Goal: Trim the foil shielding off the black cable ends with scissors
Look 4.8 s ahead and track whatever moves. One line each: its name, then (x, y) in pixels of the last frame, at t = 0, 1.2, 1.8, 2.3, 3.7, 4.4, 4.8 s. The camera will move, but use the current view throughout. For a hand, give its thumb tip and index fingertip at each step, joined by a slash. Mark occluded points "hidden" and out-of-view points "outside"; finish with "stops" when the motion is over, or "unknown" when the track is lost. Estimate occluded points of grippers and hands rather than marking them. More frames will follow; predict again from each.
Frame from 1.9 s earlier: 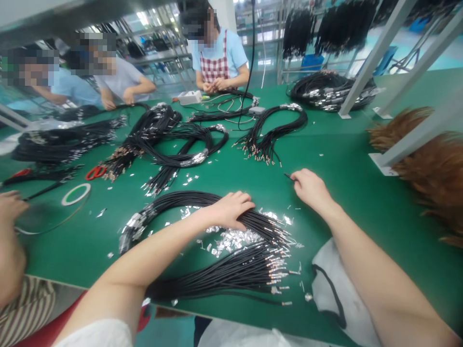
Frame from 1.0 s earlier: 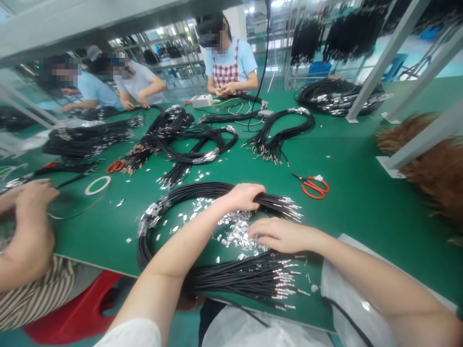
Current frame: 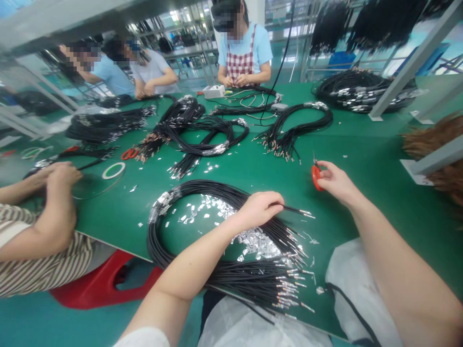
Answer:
red-handled scissors: (316, 173) (302, 190) (302, 192) (298, 195) (293, 206) (288, 202) (295, 221)
black cable with foil tip: (284, 207) (277, 193) (277, 193) (276, 197) (269, 191) (278, 200) (278, 208)
left hand: (282, 206)/(284, 209) (285, 194)/(282, 198) (283, 195)/(279, 200) (285, 198)/(274, 201) (277, 192)/(275, 195) (285, 202)/(281, 207) (280, 211)/(283, 218)
right hand: (313, 180)/(312, 165) (287, 184)/(296, 177) (285, 185)/(294, 182) (283, 188)/(291, 187) (277, 204)/(283, 195) (286, 201)/(278, 205) (294, 211)/(289, 218)

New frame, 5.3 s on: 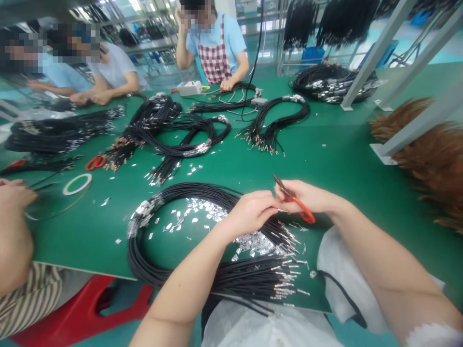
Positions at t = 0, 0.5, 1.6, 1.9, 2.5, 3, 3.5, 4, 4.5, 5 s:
red-handled scissors: (295, 201) (290, 209) (281, 205) (286, 194) (288, 190) (276, 204) (272, 206) (274, 202) (279, 200) (290, 195)
black cable with foil tip: (275, 204) (271, 201) (267, 189) (267, 192) (274, 202) (257, 181) (262, 190) (262, 190) (260, 189) (269, 189)
left hand: (278, 208)/(281, 213) (270, 202)/(273, 209) (266, 192)/(270, 194) (269, 189)/(266, 197) (276, 202)/(277, 209) (259, 182)/(259, 184) (267, 190)/(267, 195) (261, 187)/(261, 192) (261, 189)/(259, 192) (274, 195)/(271, 187)
right hand: (280, 210)/(284, 201) (283, 200)/(282, 205) (270, 212)/(276, 200) (276, 191)/(285, 194) (271, 197)/(282, 186) (259, 203)/(272, 199) (253, 205)/(264, 199) (258, 197)/(268, 196) (263, 195)/(264, 186) (269, 188)/(277, 192)

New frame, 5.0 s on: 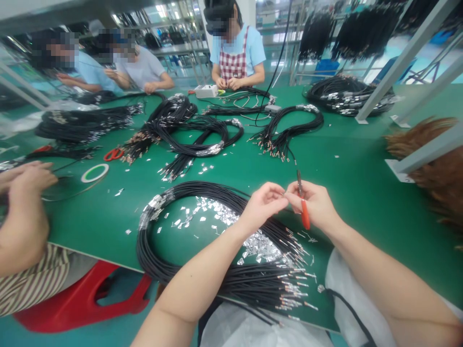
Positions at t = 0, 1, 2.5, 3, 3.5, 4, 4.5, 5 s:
red-handled scissors: (303, 203) (294, 213) (335, 175) (313, 189) (310, 187) (306, 193) (306, 192) (301, 193)
black cable with foil tip: (282, 196) (266, 187) hidden hidden hidden hidden hidden hidden
black cable with foil tip: hidden hidden (295, 205) (287, 193) (285, 190) (283, 191) stops
left hand: (288, 201)/(284, 194) (267, 184)/(264, 192) (293, 205)/(293, 208) (291, 194)/(287, 197) (289, 189)/(284, 196) (290, 193)/(286, 198) (287, 191)/(282, 196) (283, 193)/(280, 199)
right hand: (282, 195)/(290, 199) (272, 207)/(275, 217) (314, 172)/(322, 160) (294, 185)/(300, 176) (291, 183)/(300, 180) (288, 187)/(299, 186) (289, 185)/(297, 184) (287, 186)/(293, 186)

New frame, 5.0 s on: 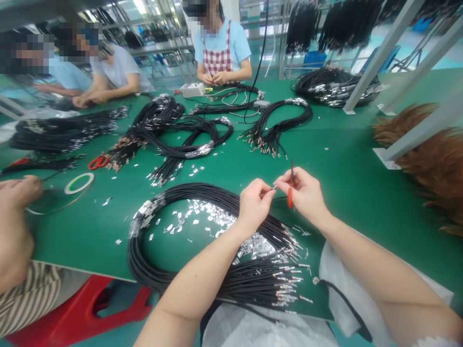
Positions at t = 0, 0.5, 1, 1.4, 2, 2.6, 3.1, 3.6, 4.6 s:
red-handled scissors: (291, 188) (294, 191) (291, 189) (291, 190) (290, 191) (290, 191) (286, 203) (289, 202) (288, 212)
black cable with foil tip: (271, 190) (272, 190) (271, 190) (268, 190) (269, 190) (269, 189) (265, 183) (267, 184) (275, 199)
left hand: (274, 189)/(271, 196) (279, 191)/(272, 196) (272, 191)/(271, 197) (274, 189)/(267, 193) (274, 193)/(271, 194) (273, 189)/(271, 193) (268, 185)/(266, 186) (269, 186)/(266, 187) (273, 205)/(277, 210)
right hand: (276, 182)/(283, 182) (277, 185)/(289, 187) (275, 183)/(285, 182) (275, 186)/(286, 187) (274, 186)/(282, 183) (274, 185)/(281, 181) (267, 203)/(274, 194) (269, 202)/(274, 195) (283, 203)/(281, 204)

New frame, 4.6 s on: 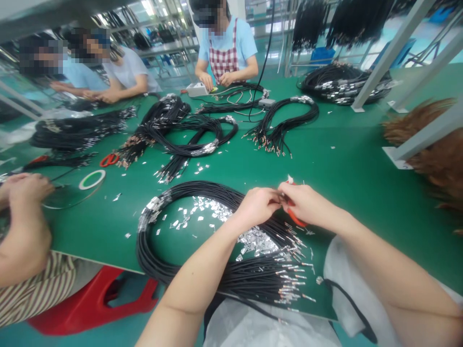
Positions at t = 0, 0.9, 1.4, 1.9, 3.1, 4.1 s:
red-handled scissors: (292, 210) (289, 205) (283, 198) (284, 197) (285, 207) (320, 180)
black cable with foil tip: (279, 198) (265, 178) (274, 184) (274, 188) (260, 181) (269, 192)
left hand: (277, 203)/(281, 208) (270, 180)/(270, 185) (277, 187)/(277, 184) (272, 186)/(270, 191) (258, 181)/(256, 184) (285, 235)/(279, 226)
right hand: (287, 201)/(284, 203) (269, 204)/(278, 199) (264, 197)/(279, 187) (266, 194)/(280, 187) (269, 194)/(266, 209) (302, 167)/(301, 173)

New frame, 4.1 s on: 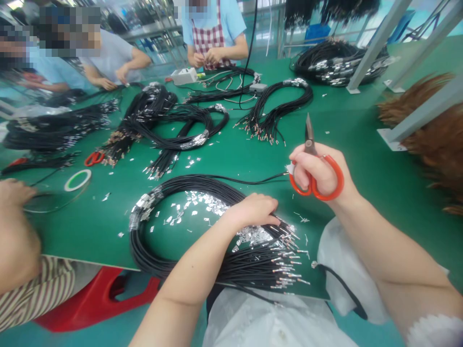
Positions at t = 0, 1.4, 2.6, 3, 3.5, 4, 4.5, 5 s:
red-handled scissors: (313, 166) (307, 168) (294, 175) (295, 174) (291, 177) (284, 186) (286, 187) (281, 183)
pair of black cables with foil tips: (275, 214) (264, 169) (262, 174) (262, 177) (254, 174) (250, 170) (252, 172) (259, 180)
left hand: (280, 224)/(274, 215) (266, 173)/(265, 179) (273, 178)/(266, 184) (268, 177)/(262, 187) (269, 172)/(266, 180) (263, 171)/(258, 174) (262, 171)/(257, 175) (270, 184)/(263, 188)
right hand: (294, 152)/(293, 159) (282, 164)/(294, 159) (273, 168)/(285, 166) (275, 169)/(290, 166) (273, 170)/(284, 171) (265, 182)/(271, 178) (265, 185)/(270, 181) (274, 182)/(274, 192)

